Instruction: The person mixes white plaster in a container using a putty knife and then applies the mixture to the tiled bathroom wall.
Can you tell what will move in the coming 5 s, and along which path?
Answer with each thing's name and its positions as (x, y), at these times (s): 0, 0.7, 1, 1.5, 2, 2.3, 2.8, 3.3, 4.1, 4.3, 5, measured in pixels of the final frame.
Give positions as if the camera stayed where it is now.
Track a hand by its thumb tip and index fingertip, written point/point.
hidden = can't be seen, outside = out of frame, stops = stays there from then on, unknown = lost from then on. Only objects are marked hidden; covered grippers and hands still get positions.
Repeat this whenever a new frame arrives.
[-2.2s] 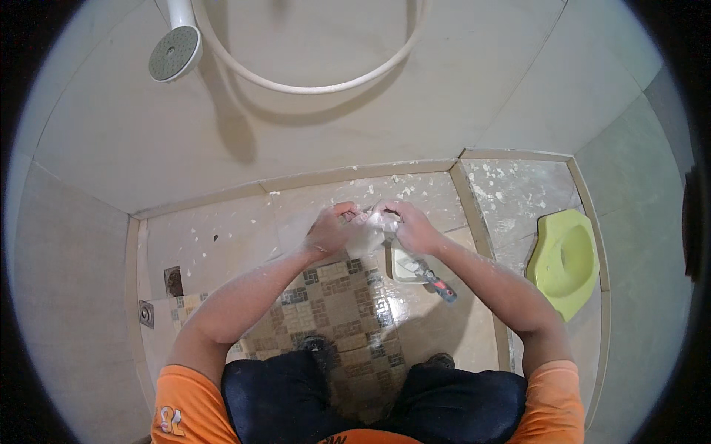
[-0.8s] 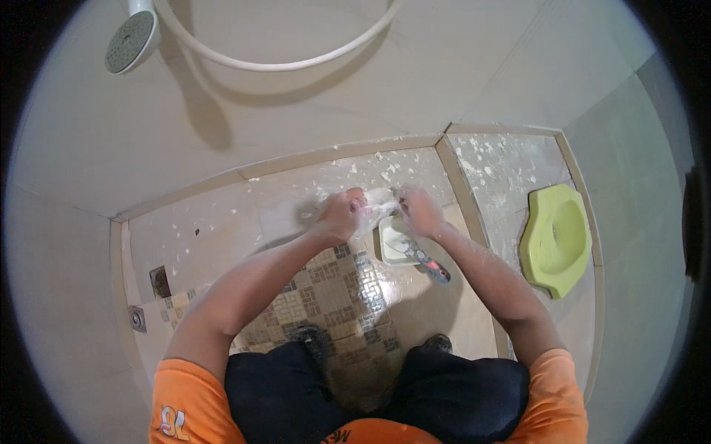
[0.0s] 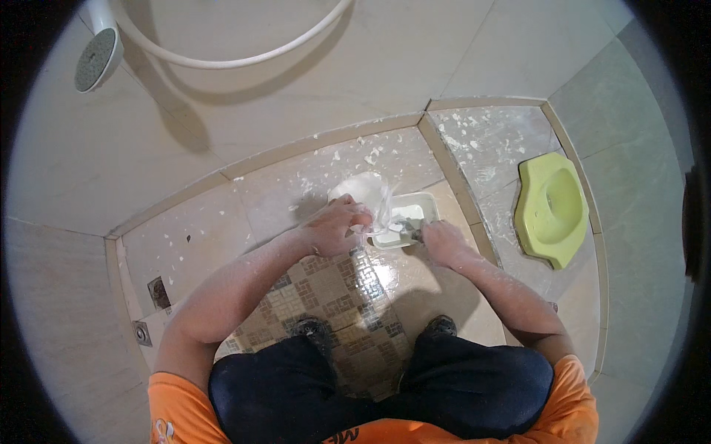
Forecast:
clear plastic bag of white plaster powder: (363, 194) (356, 197) (342, 203) (357, 194) (353, 195) (354, 195) (352, 193) (359, 196) (357, 196) (351, 195) (351, 197)
putty knife with grey and red handle: (414, 232) (429, 210) (403, 198) (371, 206) (367, 209) (362, 214) (381, 219) (439, 228) (427, 220) (382, 221) (380, 208)
left hand: (363, 238)/(362, 228) (332, 212)/(324, 207) (330, 186)/(324, 191) (336, 199)/(334, 195) (336, 211)/(336, 203) (333, 213)/(334, 199) (326, 198)/(331, 186) (343, 194)/(349, 184) (337, 202)/(331, 194) (331, 192)/(324, 191) (327, 188)/(322, 189)
right hand: (420, 242)/(427, 232) (441, 218)/(448, 215) (415, 212)/(419, 207) (382, 215)/(391, 216) (378, 219)/(386, 218) (366, 220)/(377, 224) (391, 226)/(398, 242) (447, 239)/(445, 246) (441, 236)/(439, 228) (403, 233)/(403, 226) (393, 224)/(392, 208)

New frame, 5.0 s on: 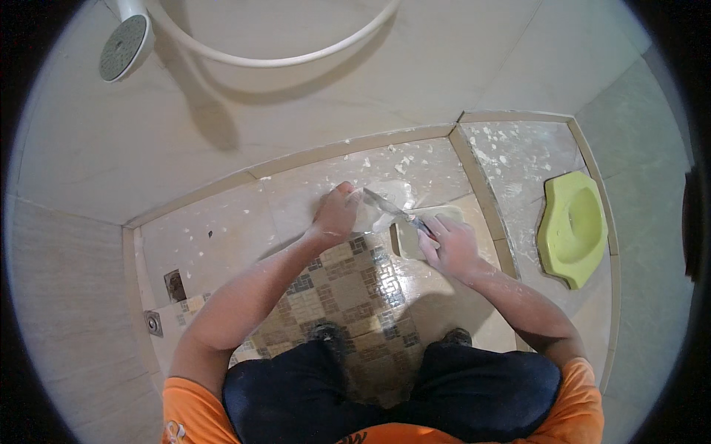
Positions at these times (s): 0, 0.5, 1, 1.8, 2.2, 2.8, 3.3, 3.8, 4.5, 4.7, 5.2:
clear plastic bag of white plaster powder: (381, 205) (382, 200) (382, 200) (377, 197) (384, 201) (422, 177) (541, 193) stops
putty knife with grey and red handle: (410, 219) (397, 217) (406, 229) (451, 238) (461, 239) (461, 246) (461, 246) (461, 246) (452, 249) (443, 247) (435, 244)
left hand: (357, 195)/(352, 195) (367, 206)/(366, 198) (353, 201)/(357, 194) (372, 217)/(364, 207) (365, 185)/(360, 187) (452, 149)/(449, 139) (558, 169)/(556, 165) (504, 205)/(520, 184) (395, 239)/(392, 223) (397, 235)/(395, 218) (396, 224)/(398, 209)
right hand: (423, 236)/(422, 220) (408, 228)/(412, 223) (419, 234)/(420, 248) (466, 253)/(465, 244) (473, 248)/(474, 239) (483, 224)/(485, 208) (524, 240)/(525, 230) (512, 246)/(510, 243) (470, 260)/(455, 250) (458, 261)/(446, 247) (451, 262)/(443, 246)

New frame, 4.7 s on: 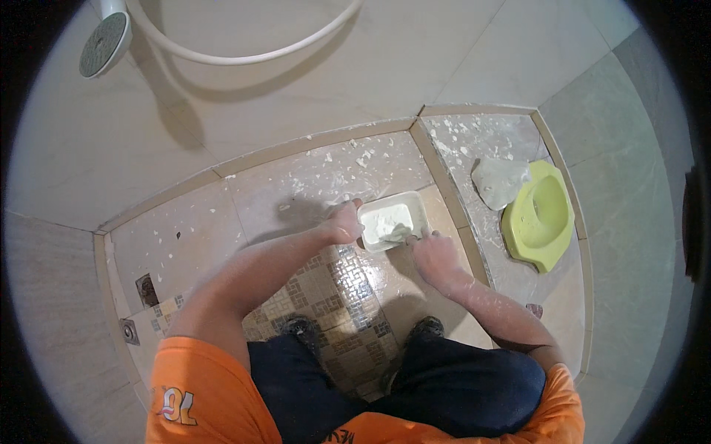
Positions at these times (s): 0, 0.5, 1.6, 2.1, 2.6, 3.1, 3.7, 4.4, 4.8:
putty knife with grey and red handle: (408, 236) (400, 234) (401, 237) (401, 238) (407, 226) (392, 233) (421, 220) (399, 228) (410, 245)
left hand: (362, 226)/(360, 210) (360, 215)/(362, 201) (360, 215)/(359, 203) (357, 217)/(355, 200) (359, 216)/(354, 203) (360, 210)/(360, 197) (358, 193)/(364, 181) (365, 206)/(363, 193) (360, 223)/(359, 201)
right hand: (424, 249)/(411, 236) (417, 250)/(408, 235) (418, 250)/(407, 237) (416, 254)/(409, 241) (410, 244)/(414, 240) (409, 249)/(397, 227) (435, 239)/(427, 220) (412, 245)/(407, 232) (415, 257)/(410, 245)

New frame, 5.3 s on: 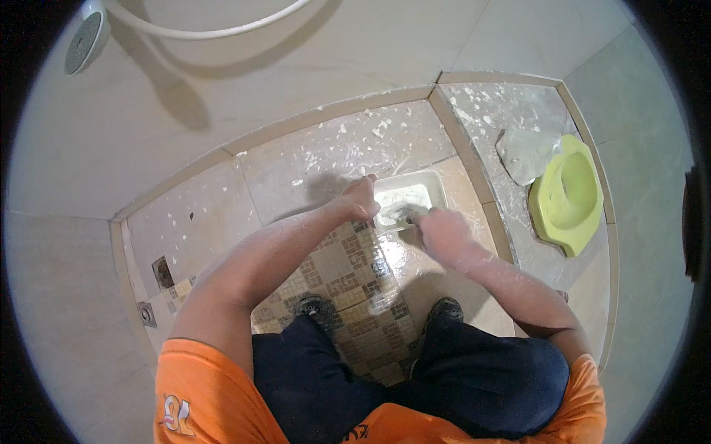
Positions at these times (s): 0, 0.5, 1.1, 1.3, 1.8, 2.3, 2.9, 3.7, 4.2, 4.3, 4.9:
putty knife with grey and red handle: (412, 215) (427, 206) (421, 209) (413, 223) (416, 219) (419, 229) (420, 225) (419, 222) (442, 221) (429, 230) (414, 209)
white rectangular plastic container: (408, 201) (412, 202) (416, 203) (412, 208) (413, 208) (416, 217) (417, 216) (415, 213) stops
left hand: (377, 205)/(376, 187) (377, 203)/(379, 184) (380, 205)/(383, 188) (377, 207)/(379, 191) (384, 207)/(383, 193) (383, 214)/(386, 198) (397, 228)/(395, 195) (384, 215)/(388, 197) stops
right hand: (419, 231)/(421, 222) (436, 223)/(434, 215) (433, 230)/(428, 220) (428, 239)/(426, 236) (426, 236)/(422, 226) (435, 244)/(435, 243) (426, 234)/(431, 231) (432, 233)/(433, 232) (452, 229)/(453, 227) (439, 241)/(439, 239) (422, 231)/(424, 232)

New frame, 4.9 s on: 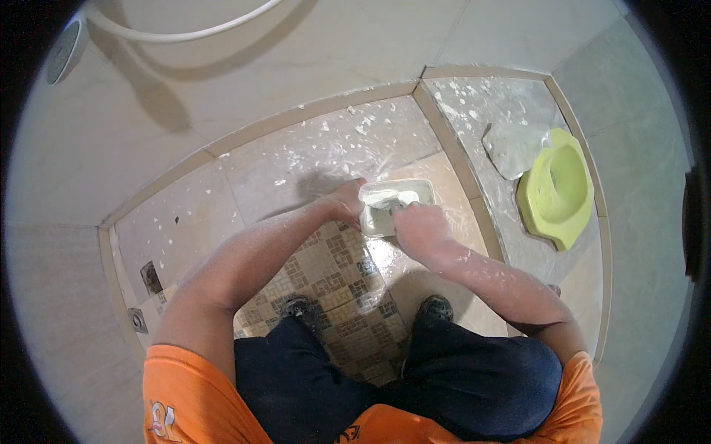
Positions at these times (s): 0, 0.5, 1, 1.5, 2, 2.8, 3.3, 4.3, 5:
putty knife with grey and red handle: (394, 206) (394, 217) (394, 223) (415, 206) (401, 228) (403, 216) (398, 216) (407, 231) (420, 214)
left hand: (367, 208)/(368, 190) (364, 210)/(367, 200) (360, 216)/(365, 210) (367, 216)/(366, 208) (367, 222)/(360, 202) (371, 226)/(362, 205) (366, 225)/(355, 208) (366, 210)/(362, 202) (360, 209)/(364, 200)
right hand: (403, 228)/(405, 229) (408, 235)/(410, 234) (409, 237)/(408, 232) (427, 226)/(427, 212) (413, 247)/(414, 239) (412, 233)/(410, 219) (411, 231)/(409, 224) (423, 241)/(424, 239) (428, 229)/(433, 223)

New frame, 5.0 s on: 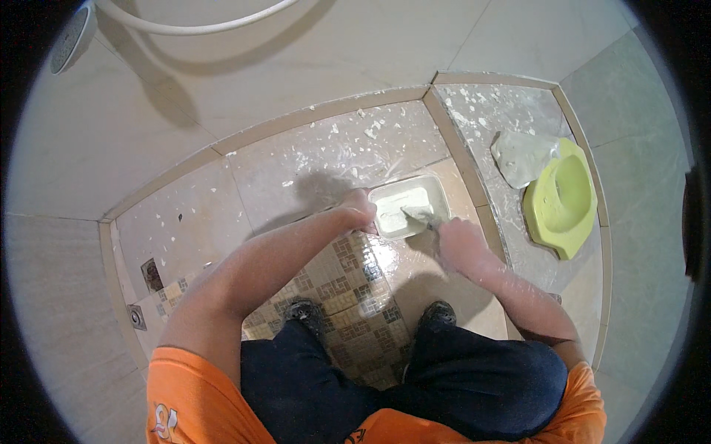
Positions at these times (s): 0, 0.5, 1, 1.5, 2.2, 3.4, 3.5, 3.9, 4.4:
putty knife with grey and red handle: (429, 220) (441, 219) (403, 234) (411, 218) (411, 224) (413, 210) (402, 220) (407, 204) (409, 212)
white rectangular plastic container: (409, 206) (402, 207) (401, 211) (389, 204) (387, 207) (395, 194) (396, 199) (391, 194) (394, 191)
left hand: (368, 213)/(371, 203) (367, 207)/(375, 195) (370, 208)/(373, 197) (355, 200)/(356, 187) (354, 202)/(363, 192) (359, 196)/(358, 179) (358, 197)/(357, 180) (362, 190)/(361, 178) (363, 180)/(363, 169)
right hand: (436, 235)/(441, 230) (450, 234)/(462, 237) (410, 239)/(404, 252) (421, 224)/(416, 234) (418, 238)/(421, 236) (417, 225)/(412, 211) (411, 232)/(404, 217) (421, 222)/(412, 204) (421, 221)/(416, 206)

